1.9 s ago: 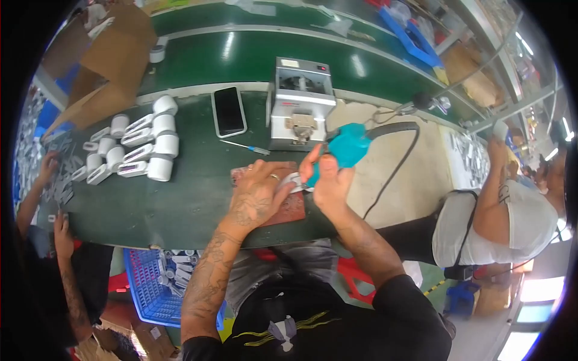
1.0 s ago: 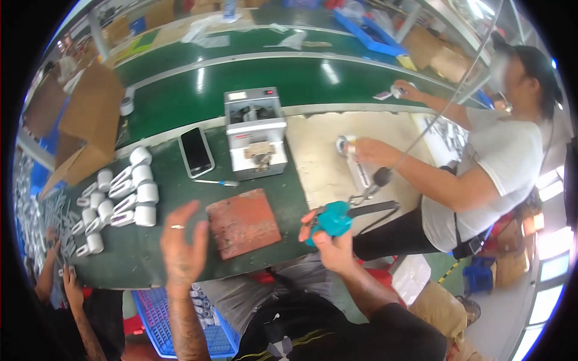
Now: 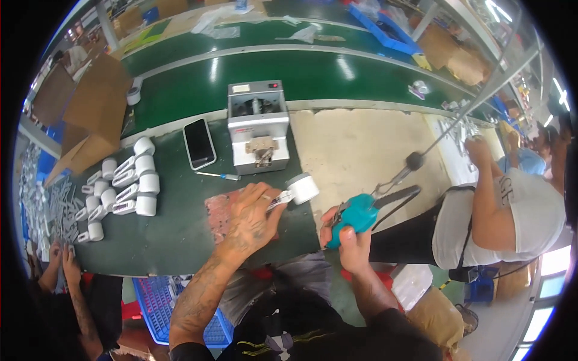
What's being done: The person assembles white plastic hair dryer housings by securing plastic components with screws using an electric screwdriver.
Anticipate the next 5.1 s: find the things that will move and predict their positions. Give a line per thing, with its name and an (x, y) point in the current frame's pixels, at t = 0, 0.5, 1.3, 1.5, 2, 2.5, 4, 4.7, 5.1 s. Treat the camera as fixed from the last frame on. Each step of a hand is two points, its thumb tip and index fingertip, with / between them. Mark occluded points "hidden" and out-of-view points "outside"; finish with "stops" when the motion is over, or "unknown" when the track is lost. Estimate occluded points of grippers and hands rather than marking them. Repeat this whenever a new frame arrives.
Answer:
teal electric screwdriver: (354, 218) (311, 177) (283, 116) (291, 132) (278, 143) (298, 123) (293, 162) (364, 201) (332, 197)
white hair dryer housing: (294, 192) (216, 217) (229, 203) (227, 203) (224, 205) (234, 203) (240, 202) (135, 246) (74, 240)
left hand: (282, 206)/(278, 196) (262, 219)/(258, 207) (257, 201)/(258, 190) (255, 202)/(257, 191) (255, 201)/(256, 191) (256, 201)/(258, 191) (256, 202)/(260, 190) (152, 248)/(150, 235) (138, 235)/(129, 224)
right hand: (345, 228)/(328, 217) (295, 201)/(270, 175) (262, 124)/(258, 125) (266, 137)/(260, 141) (255, 158)/(256, 160) (277, 122)/(270, 128) (268, 179)/(266, 177) (379, 209)/(346, 192) (316, 203)/(311, 194)

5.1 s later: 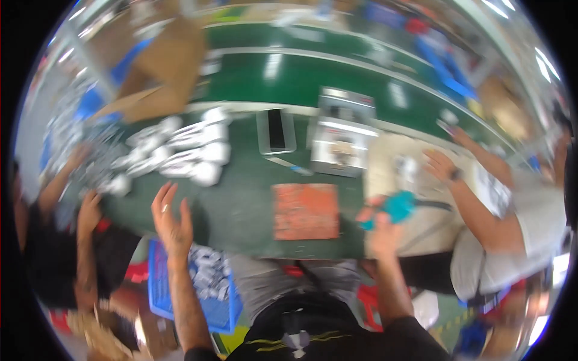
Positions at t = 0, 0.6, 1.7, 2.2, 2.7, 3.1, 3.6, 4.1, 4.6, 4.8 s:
teal electric screwdriver: (391, 209) (394, 251) (373, 125) (377, 147) (362, 155) (375, 148) (371, 127) (382, 169) (378, 173) (368, 168)
white hair dryer housing: (406, 173) (406, 173) (342, 205) (335, 200) (329, 200) (334, 199) (338, 199) (331, 201) (331, 199) (328, 203)
left hand: (183, 203)/(177, 188) (409, 187)/(392, 175) (324, 205)/(325, 194) (322, 200)/(321, 191) (321, 201)/(319, 192) (322, 203)/(320, 194) (322, 201)/(323, 192) (320, 201)/(323, 191) (323, 201)/(324, 189) (317, 205)/(319, 190)
right hand: (379, 211)/(371, 203) (378, 258)/(372, 246) (354, 125)/(345, 126) (362, 152)/(344, 150) (341, 163)/(334, 164) (360, 149)/(345, 150) (354, 129)/(345, 129) (362, 175)/(349, 168) (361, 180)/(347, 179) (356, 175)/(339, 176)

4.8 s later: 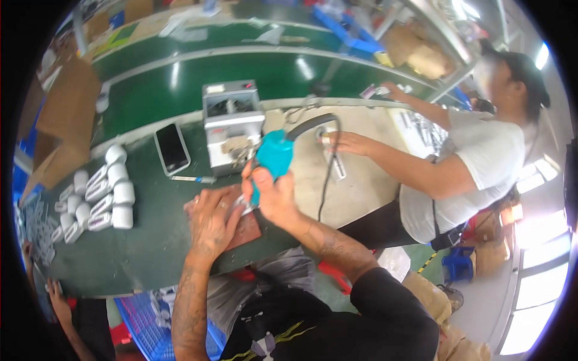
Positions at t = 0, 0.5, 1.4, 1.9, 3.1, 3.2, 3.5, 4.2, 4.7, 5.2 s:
teal electric screwdriver: (272, 158) (336, 204) (352, 226) (346, 196) (271, 138) (271, 139) (271, 140) (269, 115) (284, 151) (248, 165)
white hair dryer housing: (244, 205) (132, 244) (75, 248) (75, 248) (75, 248) (75, 248) (75, 248) (75, 248) (75, 248) hidden
white hair dryer housing: (331, 153) (331, 153) (327, 145) (270, 192) (254, 199) (254, 199) (253, 199) (260, 194) (251, 199) (254, 206)
left hand: (238, 209)/(235, 193) (129, 256)/(116, 243) (338, 158)/(320, 151) (261, 207)/(254, 196) (243, 202)/(242, 192) (243, 202)/(242, 192) (244, 201)/(242, 192) (245, 202)/(244, 191) (241, 202)/(240, 191) (233, 205)/(227, 195)
right hand: (258, 170)/(247, 174) (336, 220)/(305, 205) (338, 239)/(329, 221) (332, 206)/(313, 196) (251, 149)/(243, 152) (250, 150)/(243, 153) (250, 153)/(246, 159) (245, 121)/(242, 125) (265, 161)/(251, 162) (236, 178)/(238, 180)

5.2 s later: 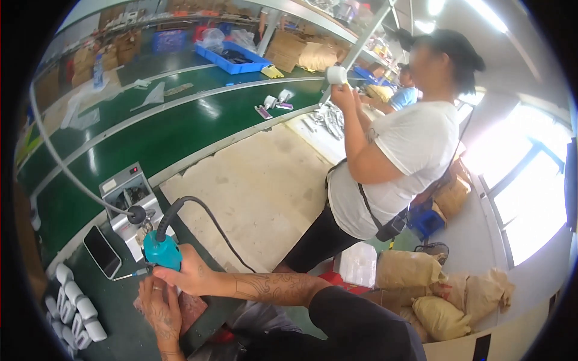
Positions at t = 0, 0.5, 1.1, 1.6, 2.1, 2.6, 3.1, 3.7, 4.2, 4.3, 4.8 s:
teal electric screwdriver: (162, 252) (186, 182) (185, 189) (186, 196) (191, 196) (195, 200) (194, 202) (196, 198) (193, 201) (193, 202) (177, 205)
white hair dryer housing: (190, 281) (196, 287) (93, 359) (93, 359) (93, 359) (93, 359) (93, 359) (93, 359) (93, 359) (93, 359) hidden
left hand: (172, 287)/(163, 280) (192, 314)/(181, 301) unknown
right hand: (156, 268)/(161, 268) (168, 192)/(176, 177) (167, 205)/(175, 185) (167, 210)/(170, 194) (167, 211)/(170, 193) (168, 213)/(173, 194) (167, 214)/(172, 195) (168, 211)/(174, 193) (167, 212)/(173, 195) (168, 213)/(174, 195) (164, 211)/(168, 199)

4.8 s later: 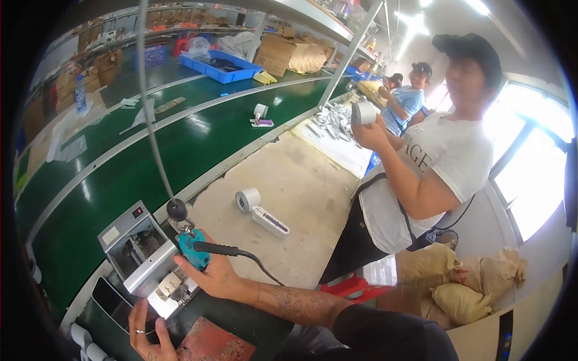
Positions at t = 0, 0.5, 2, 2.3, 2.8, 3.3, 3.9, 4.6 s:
teal electric screwdriver: (193, 248) (186, 252) (201, 247) (198, 250) (185, 253) (186, 252) (177, 256) (182, 260)
left hand: (158, 320)/(145, 303) (158, 321)/(145, 305) (163, 322)/(146, 303) (163, 324)/(146, 305) (157, 322)/(143, 305) (161, 322)/(143, 304) (115, 300)/(94, 280) (114, 304)/(94, 284)
right hand: (180, 259)/(181, 243) (179, 262)/(178, 240) (180, 260)/(183, 246) (181, 263)/(183, 251) (178, 265)/(178, 240) (178, 264)/(178, 241) (175, 268)/(175, 240) (174, 273)/(175, 247)

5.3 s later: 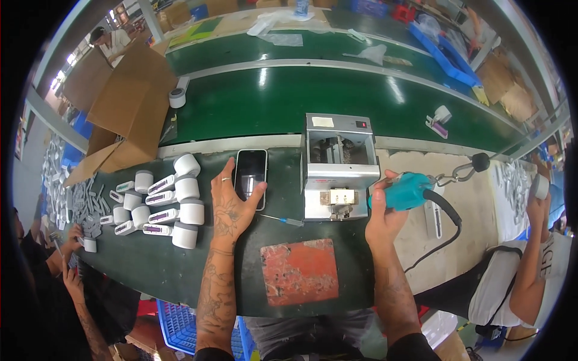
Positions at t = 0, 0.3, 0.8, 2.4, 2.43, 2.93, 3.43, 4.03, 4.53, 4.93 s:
teal electric screwdriver: (404, 192) (401, 192) (375, 187) (370, 183) (370, 183) (380, 185) (411, 250) (423, 281) (428, 261) (423, 217)
white hair dryer housing: (434, 215) (434, 215) (434, 215) (434, 215) (434, 215) (434, 215) (434, 215) (423, 201) (359, 252) (348, 260)
left hand: (262, 187)/(230, 160) (265, 196)/(230, 163) (260, 196)/(235, 163) (279, 199)/(273, 192) (280, 201)/(275, 193) (277, 202)/(277, 190) (395, 213)/(394, 203) (414, 211)/(406, 202) (341, 260)/(344, 247) (326, 261)/(328, 248)
right hand: (375, 190)/(387, 174) (371, 190)/(384, 174) (361, 188)/(372, 177) (359, 187)/(375, 168) (359, 187)/(376, 168) (357, 191)/(383, 171) (395, 257)/(411, 236) (416, 287)/(428, 266) (417, 267)/(401, 258) (407, 234)/(376, 192)

